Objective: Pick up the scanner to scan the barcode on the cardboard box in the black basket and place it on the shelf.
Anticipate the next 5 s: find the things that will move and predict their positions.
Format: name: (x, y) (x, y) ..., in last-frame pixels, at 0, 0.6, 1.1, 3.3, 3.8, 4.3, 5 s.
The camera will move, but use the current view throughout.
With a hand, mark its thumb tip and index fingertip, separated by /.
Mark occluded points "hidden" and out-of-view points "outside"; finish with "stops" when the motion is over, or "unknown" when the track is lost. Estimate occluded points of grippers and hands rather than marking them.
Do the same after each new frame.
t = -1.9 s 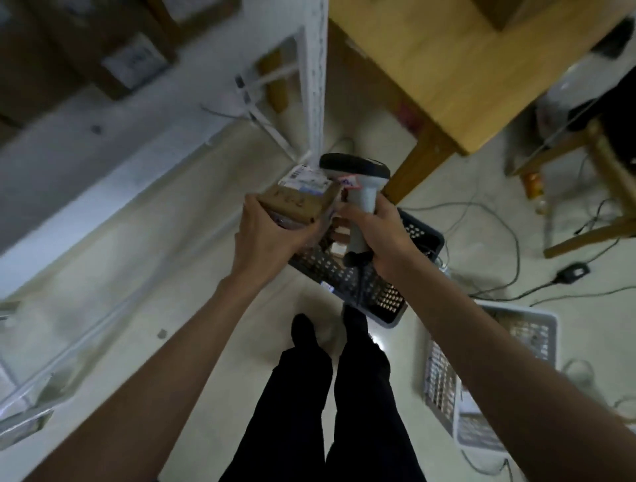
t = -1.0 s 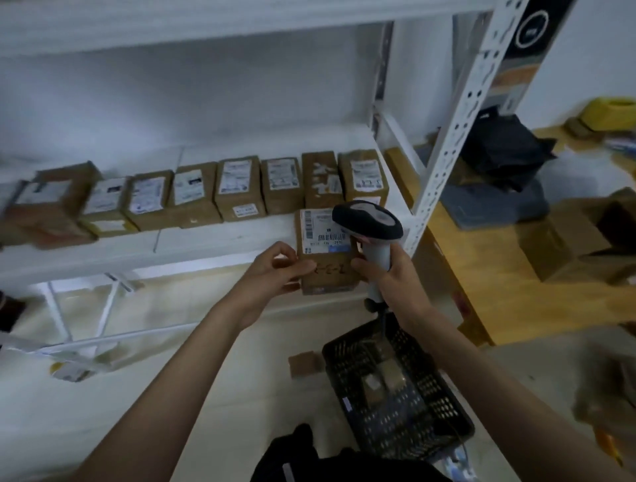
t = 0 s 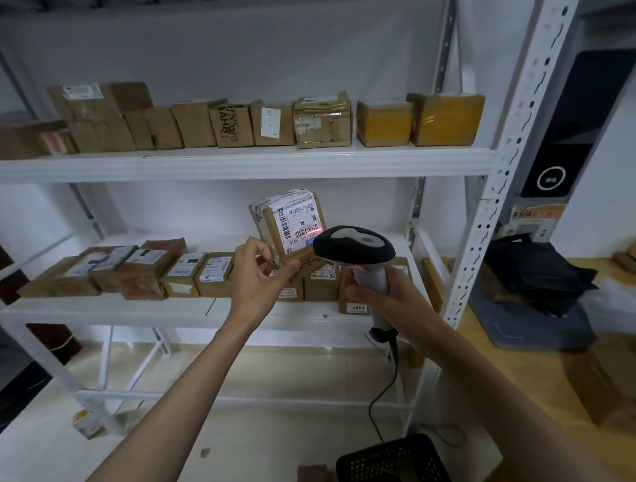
grey and black barcode scanner: (363, 263) (372, 179) outside outside hidden hidden (497, 455)
small cardboard box with blue-printed tape: (291, 231) (283, 154) outside outside hidden hidden hidden
left hand: (295, 262)/(269, 259) (279, 184)/(252, 180) outside outside unknown
right hand: (348, 288)/(347, 281) (350, 200)/(353, 182) outside outside unknown

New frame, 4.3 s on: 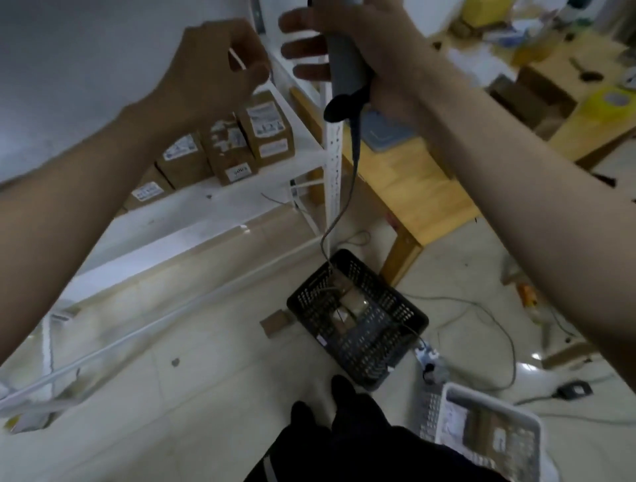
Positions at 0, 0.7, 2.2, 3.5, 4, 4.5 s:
grey and black barcode scanner: hidden (396, 233) (355, 314) (360, 298) (235, 327) outside
cardboard box with 4302 sticker: (343, 319) (343, 319) (341, 316) (329, 305) (182, 326) hidden

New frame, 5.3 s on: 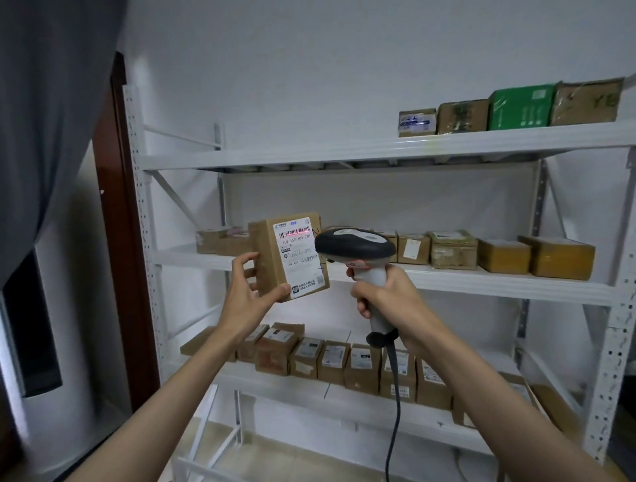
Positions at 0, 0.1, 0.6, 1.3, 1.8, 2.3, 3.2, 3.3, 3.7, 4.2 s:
grey and black barcode scanner: (364, 263) (369, 258) (392, 198) (390, 115) (411, 128) (410, 135) (328, 192) (323, 214) (367, 308) outside
cardboard box with 4302 sticker: (290, 256) (297, 253) (330, 195) (341, 105) (366, 121) (370, 121) (369, 135) (369, 135) hidden hidden
left hand: (289, 286)/(259, 254) (293, 282)/(262, 250) (315, 224)/(282, 194) (341, 106)/(324, 101) (353, 97)/(349, 111) (379, 122)/(359, 97) (276, 206)/(267, 196) (271, 229)/(262, 222) (318, 324)/(315, 315) outside
right hand: (350, 289)/(348, 277) (355, 284)/(352, 273) (377, 222)/(373, 211) (374, 133)/(383, 128) (395, 137)/(401, 132) (394, 147)/(399, 141) (316, 206)/(318, 204) (311, 229)/(313, 228) (352, 325)/(354, 320) outside

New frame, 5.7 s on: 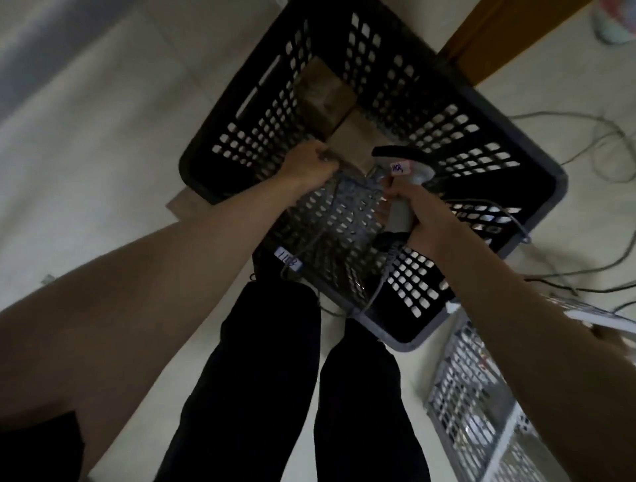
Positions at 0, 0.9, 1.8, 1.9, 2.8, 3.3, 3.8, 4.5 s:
grey and black barcode scanner: (402, 181) (430, 170) hidden hidden hidden hidden hidden hidden
cardboard box with 15H label: (358, 142) (371, 144) hidden hidden hidden hidden hidden hidden
left hand: (337, 158)/(330, 151) (363, 125)/(348, 140) unknown
right hand: (382, 193)/(381, 190) (401, 180)/(399, 169) unknown

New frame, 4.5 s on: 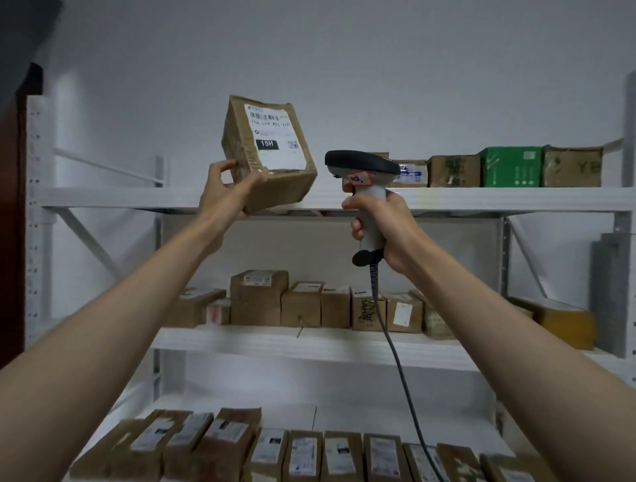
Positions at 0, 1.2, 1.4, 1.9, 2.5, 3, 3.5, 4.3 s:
grey and black barcode scanner: (366, 184) (390, 188) (387, 193) (418, 225) outside outside outside outside
cardboard box with 15H label: (268, 154) (316, 169) (316, 169) (316, 174) hidden hidden hidden hidden
left hand: (265, 172)/(240, 160) (306, 177)/(293, 176) (300, 184)/(287, 166) (352, 231)/(349, 227) outside outside outside outside
right hand: (345, 203)/(344, 194) (375, 202)/(379, 196) (372, 207)/(375, 202) (402, 242)/(402, 234) outside outside outside outside

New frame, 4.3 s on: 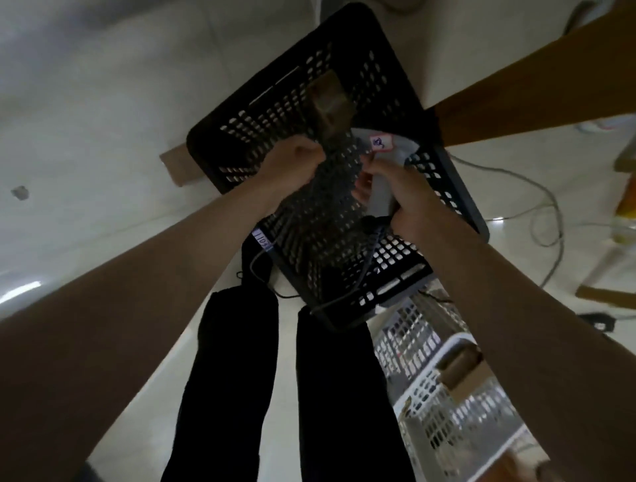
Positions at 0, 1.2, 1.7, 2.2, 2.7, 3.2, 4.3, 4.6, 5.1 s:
grey and black barcode scanner: (383, 162) (350, 163) (510, 176) hidden hidden hidden hidden hidden hidden
tape-wrapped brown cardboard box: (329, 102) (303, 140) (229, 110) hidden hidden hidden hidden hidden hidden
left hand: (322, 154)/(319, 163) (322, 150)/(294, 158) (247, 202)/(226, 115) unknown
right hand: (359, 169)/(359, 164) (332, 163)/(327, 157) (407, 217)/(393, 141) unknown

